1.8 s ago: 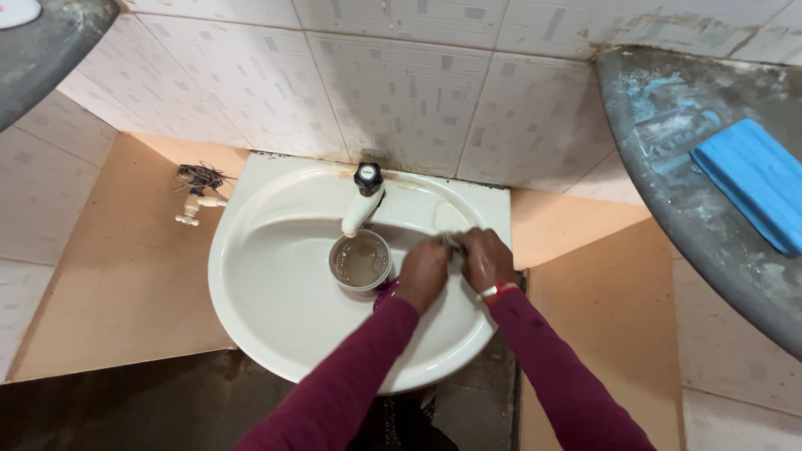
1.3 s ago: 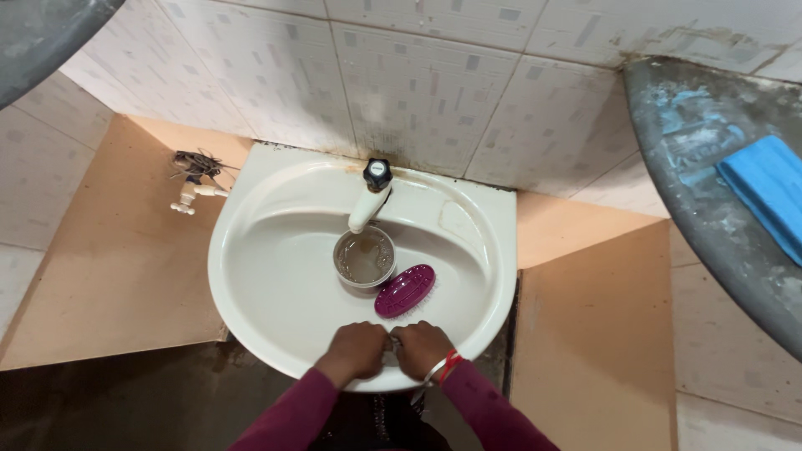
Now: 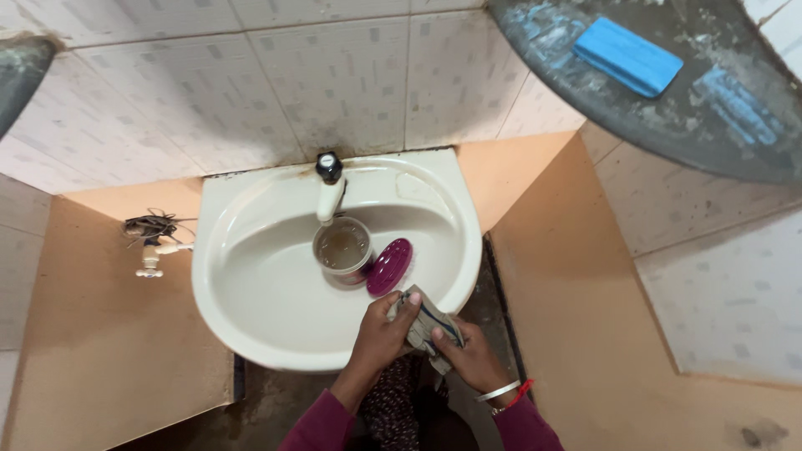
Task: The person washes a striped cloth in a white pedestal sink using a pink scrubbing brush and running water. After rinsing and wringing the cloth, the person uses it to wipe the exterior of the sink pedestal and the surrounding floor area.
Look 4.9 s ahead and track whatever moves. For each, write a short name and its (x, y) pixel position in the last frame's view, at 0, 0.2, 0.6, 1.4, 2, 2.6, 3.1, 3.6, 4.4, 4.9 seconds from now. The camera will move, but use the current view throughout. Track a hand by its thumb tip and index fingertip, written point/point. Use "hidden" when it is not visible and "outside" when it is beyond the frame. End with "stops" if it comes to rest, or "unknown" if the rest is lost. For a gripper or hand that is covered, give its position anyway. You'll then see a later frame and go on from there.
grey striped cloth: (426, 326) (407, 340) (345, 359) (380, 298) (414, 296) (483, 263) (479, 269) (485, 244) (460, 189) (401, 163)
left hand: (415, 300)/(422, 312) (394, 325)/(398, 315) (326, 282)/(340, 310) (373, 290)/(364, 263) (397, 266)/(390, 269) (470, 252)/(458, 235) (462, 255)/(454, 248) (469, 222)/(463, 218) (444, 185)/(433, 174) (389, 159)/(377, 157)
right hand: (432, 332)/(425, 332) (418, 335)/(403, 331) (329, 382)/(337, 369) (392, 289)/(389, 294) (426, 301)/(425, 286) (502, 247)/(504, 256) (499, 248)/(495, 254) (500, 222)/(498, 219) (465, 187)/(469, 179) (408, 155)/(407, 149)

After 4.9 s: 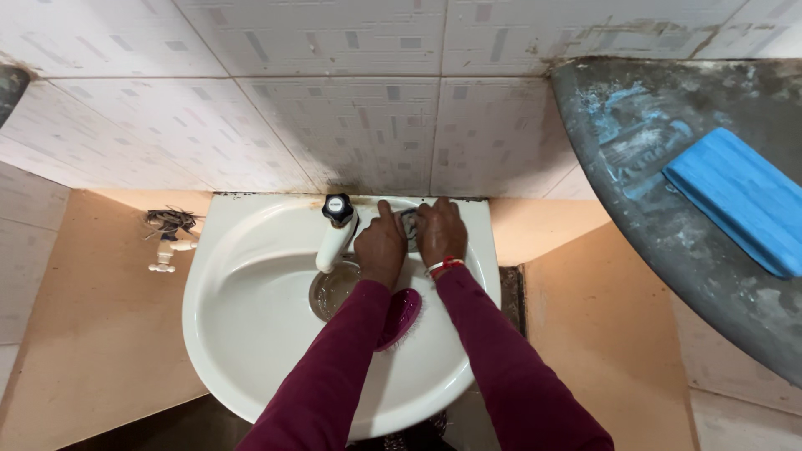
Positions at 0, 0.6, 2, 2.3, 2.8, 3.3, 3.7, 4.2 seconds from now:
grey striped cloth: (410, 227) (440, 228) (479, 366) (455, 370) (314, 366) (372, 343) (251, 373) (241, 401)
left hand: (397, 219)/(384, 213) (424, 217)/(416, 200) (464, 346)/(464, 348) (430, 378)/(434, 370) outside outside outside/(130, 441) outside/(177, 427)
right hand: (418, 221)/(418, 214) (436, 230)/(430, 212) (501, 366)/(488, 346) (457, 382)/(452, 366) (236, 434)/(251, 399) (295, 417)/(303, 401) outside/(151, 448) (222, 444)/(220, 404)

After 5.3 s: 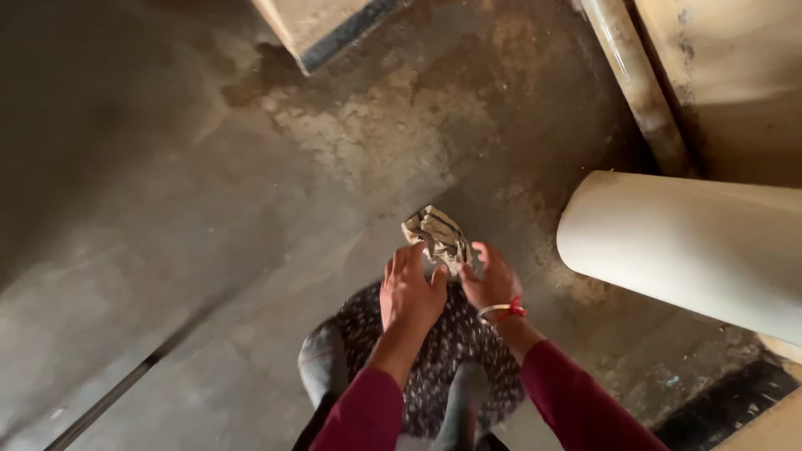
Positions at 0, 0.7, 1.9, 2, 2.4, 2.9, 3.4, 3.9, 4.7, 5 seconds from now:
grey striped cloth: (437, 237) (485, 292) hidden hidden hidden hidden hidden hidden hidden hidden
left hand: (442, 272)/(421, 247) (476, 266)/(463, 255) unknown
right hand: (460, 265)/(475, 245) (499, 261)/(492, 255) unknown

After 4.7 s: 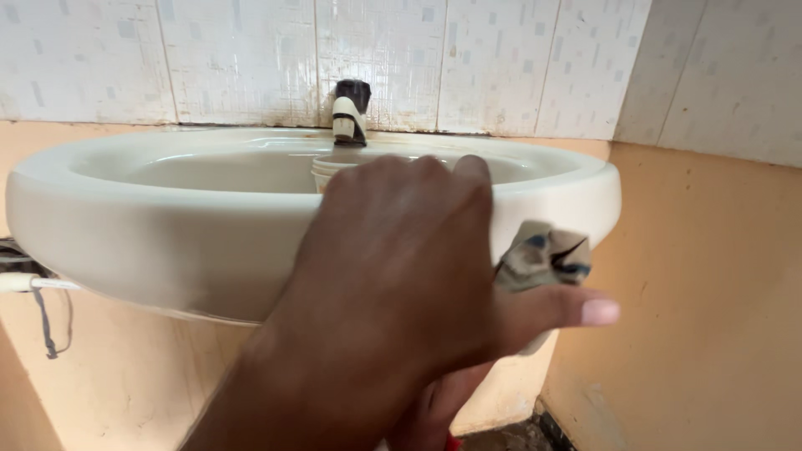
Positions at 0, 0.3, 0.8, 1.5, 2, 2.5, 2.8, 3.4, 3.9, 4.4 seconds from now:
grey striped cloth: (541, 266) (652, 234) (629, 236) (444, 349) (454, 347) (432, 339) (427, 343) (401, 336) (359, 339) (345, 346)
left hand: (620, 319)/(455, 280) (610, 313)/(442, 289) (556, 223)/(447, 233) (614, 184)/(500, 288) (605, 182)/(506, 246) (552, 189)/(467, 236) (431, 366)/(389, 338) (356, 340)/(354, 346) (336, 326)/(333, 341) (319, 336)/(314, 352)
right hand: (479, 290)/(545, 249) (539, 271)/(600, 239) (577, 260)/(596, 233) (467, 353)/(475, 314) (472, 370)/(462, 331) (424, 344)/(420, 338) (427, 358)/(423, 340) (385, 341)/(383, 330) (377, 336)/(357, 327) (361, 369)/(347, 347)

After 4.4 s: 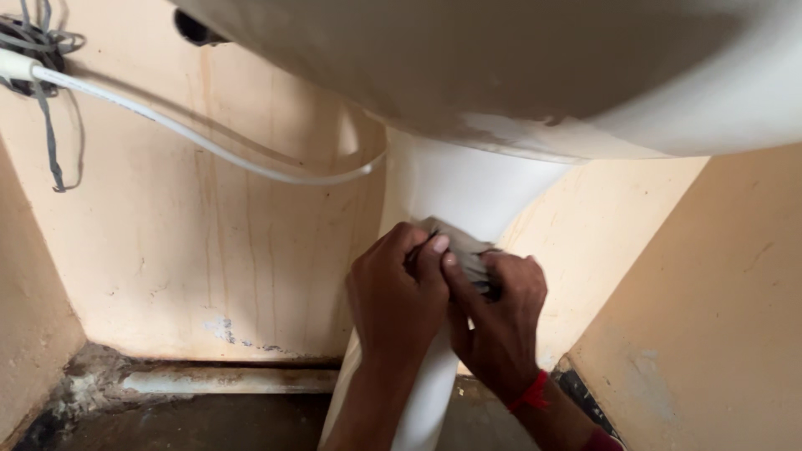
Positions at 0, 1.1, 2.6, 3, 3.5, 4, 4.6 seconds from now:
grey striped cloth: (461, 254) (485, 188) (430, 246) (467, 134) (434, 163) (401, 305) (429, 267)
left hand: (443, 232)/(429, 249) (481, 291)/(425, 179) (473, 270)/(408, 196) (493, 145)/(435, 104) (474, 183)/(413, 137) (440, 304)/(393, 249) (466, 285)/(427, 240)
right hand: (460, 286)/(460, 257) (535, 205)/(562, 162) (463, 204)/(571, 156) (474, 231)/(521, 174) (462, 225)/(504, 160) (476, 244)/(486, 179) (477, 274)/(506, 205)

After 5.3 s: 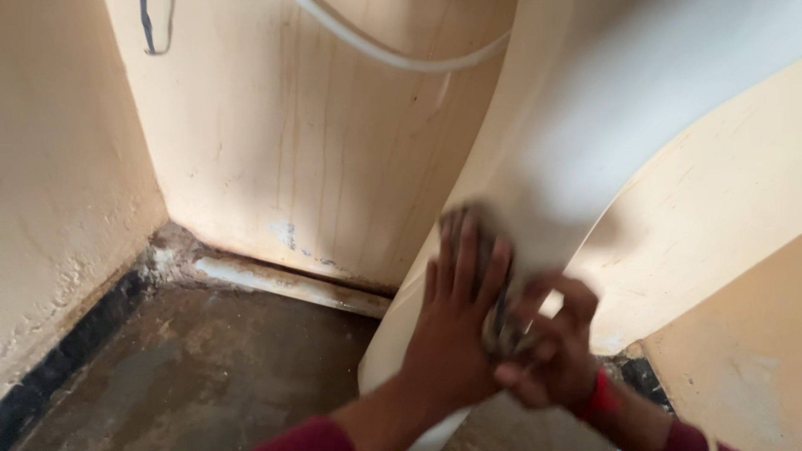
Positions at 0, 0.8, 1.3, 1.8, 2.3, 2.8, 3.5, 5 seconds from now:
grey striped cloth: (491, 282) (544, 232) outside (452, 320) (527, 256) (619, 121) (611, 199) (535, 315)
left hand: (541, 349)/(496, 243) (543, 268)/(549, 211) (630, 87)/(692, 39) (433, 311)/(453, 283) (520, 270)/(546, 240) (652, 188)/(684, 132) (589, 275)/(622, 233) (603, 239)/(641, 208)
right hand: (501, 365)/(518, 302) (596, 245)/(576, 221) (708, 135)/(729, 64) (493, 326)/(464, 300) (551, 268)/(557, 246) (637, 203)/(678, 155) (590, 224)/(644, 180) (564, 254)/(535, 247)

